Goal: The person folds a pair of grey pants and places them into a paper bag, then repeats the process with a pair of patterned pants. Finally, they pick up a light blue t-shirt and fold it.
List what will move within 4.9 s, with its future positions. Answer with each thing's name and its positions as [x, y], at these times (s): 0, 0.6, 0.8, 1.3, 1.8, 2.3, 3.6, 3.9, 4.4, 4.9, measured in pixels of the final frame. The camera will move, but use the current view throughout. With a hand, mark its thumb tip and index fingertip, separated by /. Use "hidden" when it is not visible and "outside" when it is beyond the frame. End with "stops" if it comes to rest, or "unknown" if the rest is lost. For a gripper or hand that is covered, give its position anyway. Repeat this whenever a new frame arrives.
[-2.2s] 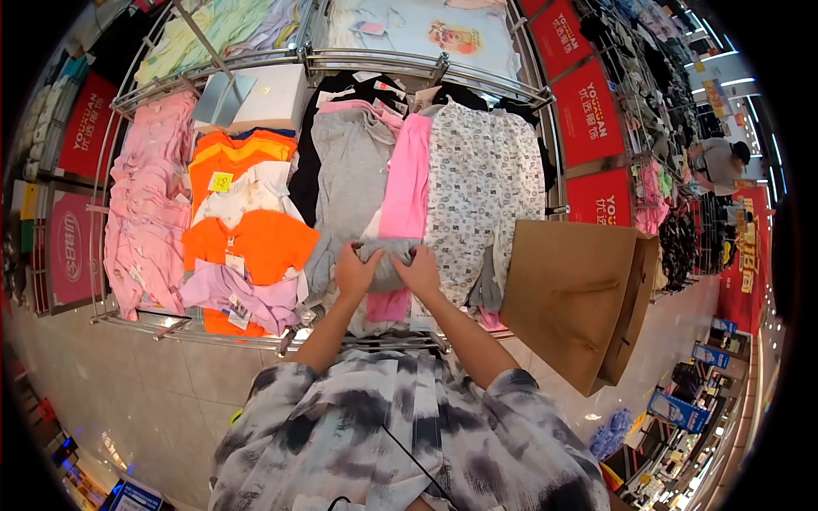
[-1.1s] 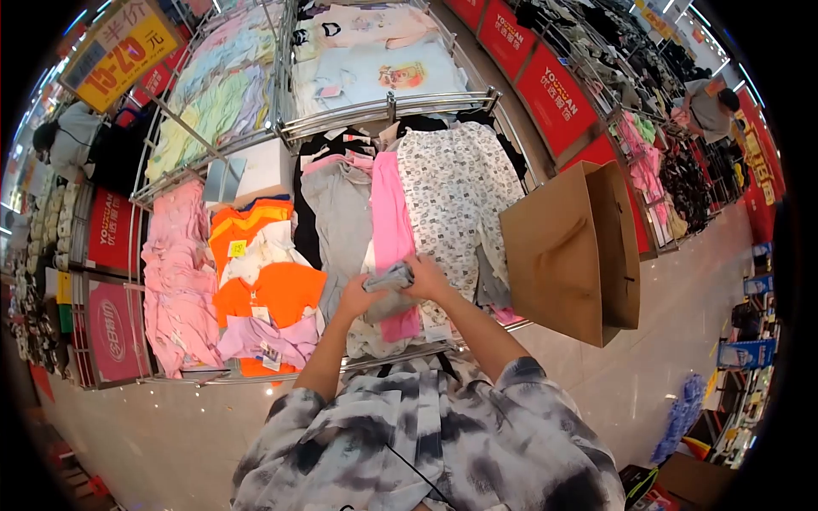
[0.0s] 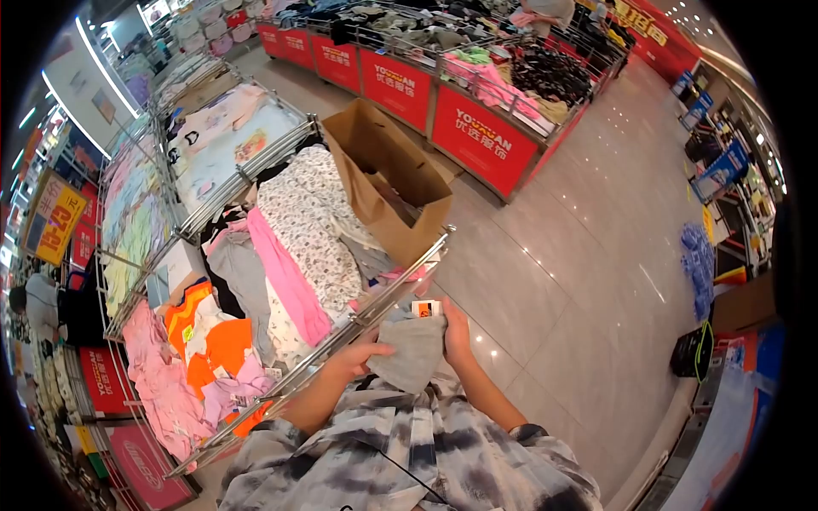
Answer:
grey pants: [410, 349] [458, 349] [458, 276] [385, 147] [397, 157] hidden hidden hidden hidden hidden
brown paper bag: [387, 183] [387, 183] [387, 183] [387, 183] [387, 183] [387, 183] [394, 181] [384, 196] [327, 214] [211, 256]
left hand: [393, 350]/[402, 328] [448, 350]/[452, 323] [454, 309]/[448, 272] [370, 211]/[357, 170] [387, 184]/[372, 165] [362, 208]/[366, 173] unknown
right hand: [445, 301]/[430, 302] [492, 327]/[492, 290] [467, 299]/[471, 258] [385, 123]/[374, 112] [382, 139]/[370, 124] [379, 206]/[376, 192] [440, 161]/[427, 153] [436, 171]/[421, 165] [340, 155]/[335, 162] [215, 226]/[218, 226]

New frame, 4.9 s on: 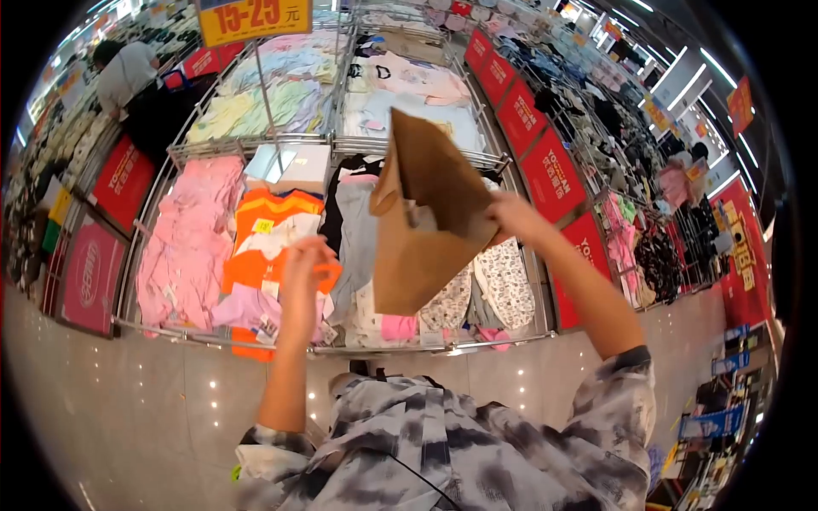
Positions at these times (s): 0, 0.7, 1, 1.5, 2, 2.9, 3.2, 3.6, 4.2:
brown paper bag: [426, 215] [365, 240] [358, 241] [349, 247] stops
white patterned pants: [486, 275] [486, 275] [486, 275] [486, 275] [486, 275] [523, 243] [531, 245] [545, 242] [554, 243]
left hand: [308, 250]/[321, 243] [348, 280]/[333, 280] [352, 280]/[338, 281] [317, 305]/[320, 307] [412, 317]/[411, 314] [433, 320]/[427, 319] [438, 314]/[436, 313] [446, 309]/[443, 306] [468, 308]/[461, 301]
right hand: [487, 212]/[476, 209] [395, 229]/[406, 236] [385, 238]/[389, 232] [506, 285]/[509, 276] [521, 302]/[532, 288] [528, 312]/[530, 306] [533, 304]/[532, 303] [546, 302]/[541, 298] [544, 302]/[537, 297]

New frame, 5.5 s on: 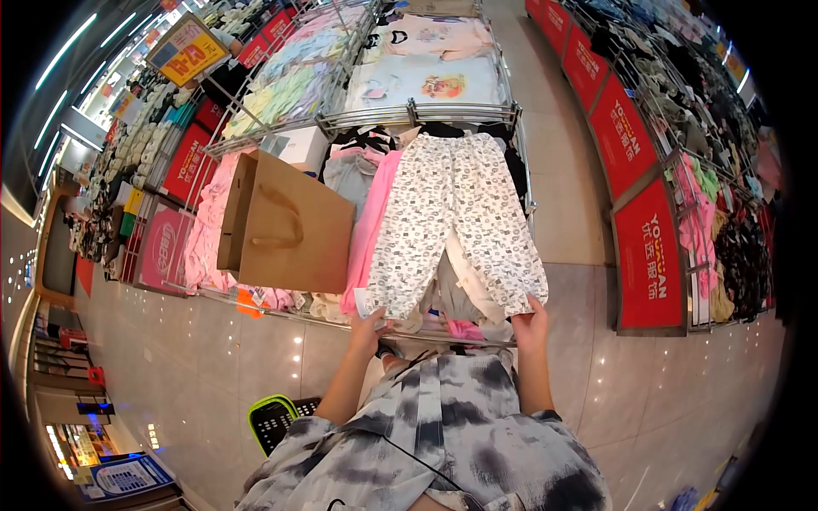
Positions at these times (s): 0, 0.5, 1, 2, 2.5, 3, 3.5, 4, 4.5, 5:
white patterned pants: [454, 221] [422, 218] [415, 220] [417, 220] [403, 213] [404, 206] [413, 221] stops
left hand: [384, 309]/[380, 301] [383, 311]/[382, 304] [371, 309]/[381, 304] [389, 315]/[394, 315] [379, 316]/[383, 317] [356, 291]/[341, 275] [385, 292]/[376, 277] [387, 305]/[370, 285] [384, 296]/[373, 285] [377, 286]/[377, 288]
right hand: [530, 295]/[527, 284] [388, 293]/[379, 279] [382, 313]/[373, 304] [428, 149]/[440, 150] [398, 135]/[405, 140] [426, 166]/[428, 163] [416, 298]/[417, 298] [418, 289]/[417, 295] [404, 301]/[407, 306] [404, 293]/[394, 292]

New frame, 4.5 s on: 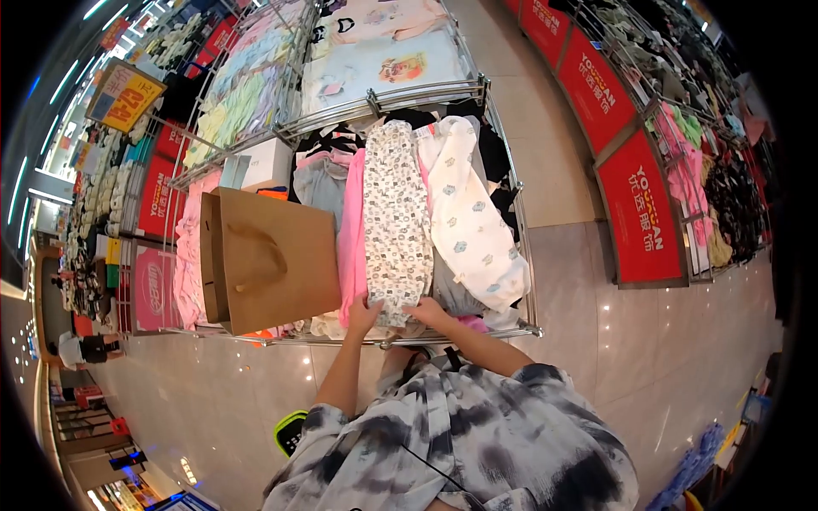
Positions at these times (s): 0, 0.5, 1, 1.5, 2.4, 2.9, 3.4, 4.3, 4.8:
white patterned pants: [397, 224] [382, 227] [348, 260] [330, 305] [368, 414] [343, 327] [356, 242] [348, 238] [348, 238]
left hand: [382, 303]/[369, 292] [372, 296]/[373, 296] [371, 328]/[384, 324] [368, 360]/[375, 350] [402, 437]/[400, 424] [382, 349]/[380, 335] [363, 226]/[365, 224] [395, 274]/[384, 248] [390, 236]/[377, 215]
right hand: [403, 307]/[407, 310] [403, 302]/[391, 302] [406, 330]/[399, 324] [389, 364]/[383, 356] [427, 437]/[430, 428] [413, 337]/[417, 331] [386, 217]/[393, 218] [386, 267]/[378, 244] [387, 230]/[380, 209]

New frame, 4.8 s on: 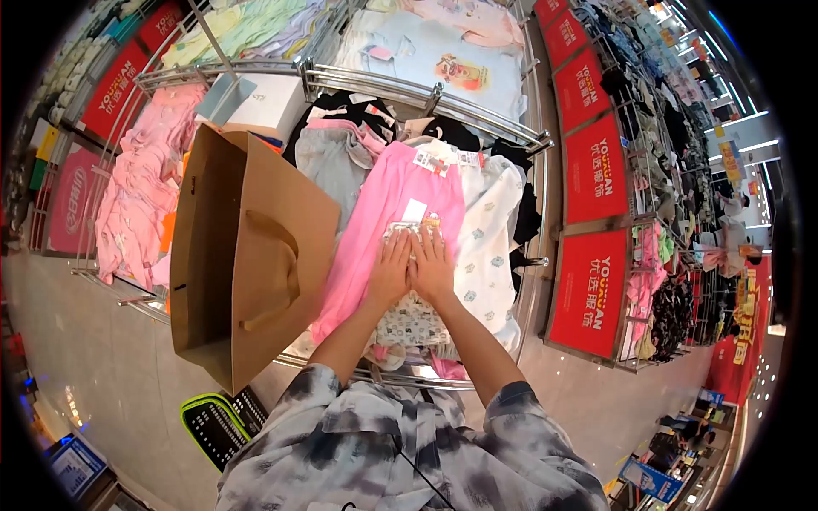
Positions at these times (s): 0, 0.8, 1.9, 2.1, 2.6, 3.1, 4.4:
white patterned pants: [413, 294] [413, 294] [420, 346] [418, 381] [412, 370] [405, 321] [418, 411]
left hand: [412, 265]/[407, 237] [403, 332]/[405, 298] [384, 363]/[391, 356] [384, 387]/[389, 379] [378, 349]/[373, 340] [378, 293]/[364, 283] [402, 379]/[405, 361]
right hand: [414, 260]/[416, 234] [429, 338]/[425, 312] [457, 370]/[450, 362] [454, 391]/[448, 384] [442, 362]/[447, 350] [428, 302]/[433, 296] [440, 376]/[432, 357]

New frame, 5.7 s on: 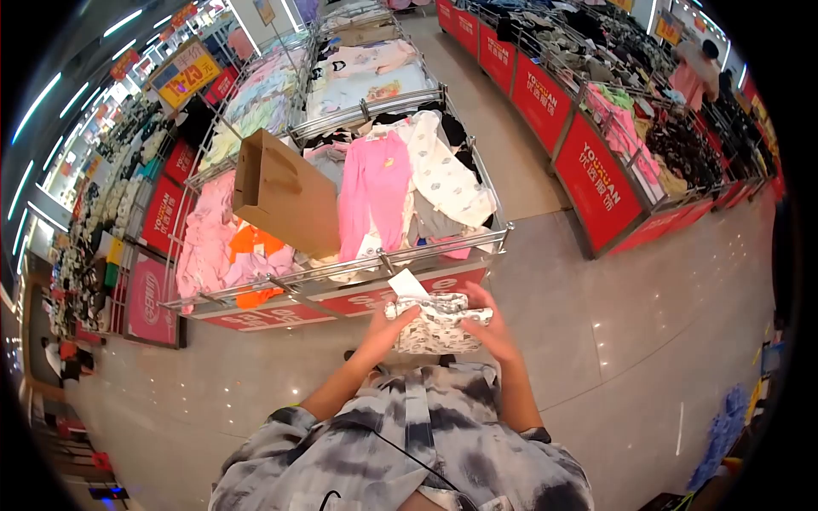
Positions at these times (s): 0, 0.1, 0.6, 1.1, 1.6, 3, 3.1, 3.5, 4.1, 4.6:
white patterned pants: [437, 323] [429, 327] [396, 347] [384, 345] [387, 356] [436, 382] [436, 382] [431, 379] [430, 369] [428, 370]
left hand: [415, 308]/[407, 297] [412, 313]/[407, 300] [397, 337]/[388, 320] [370, 329]/[375, 318] [375, 339]/[388, 339] [439, 373]/[438, 374] [436, 375]/[435, 378] [429, 365]/[425, 367] [432, 346]/[425, 353] [423, 354]/[425, 344]
right hand: [461, 325]/[468, 285] [453, 326]/[475, 280] [394, 347]/[408, 301] [400, 336]/[409, 311] [403, 336]/[402, 346] [470, 370]/[460, 366] [473, 370]/[464, 368] [459, 365]/[457, 364] [452, 359]/[456, 354] [447, 360]/[448, 354]

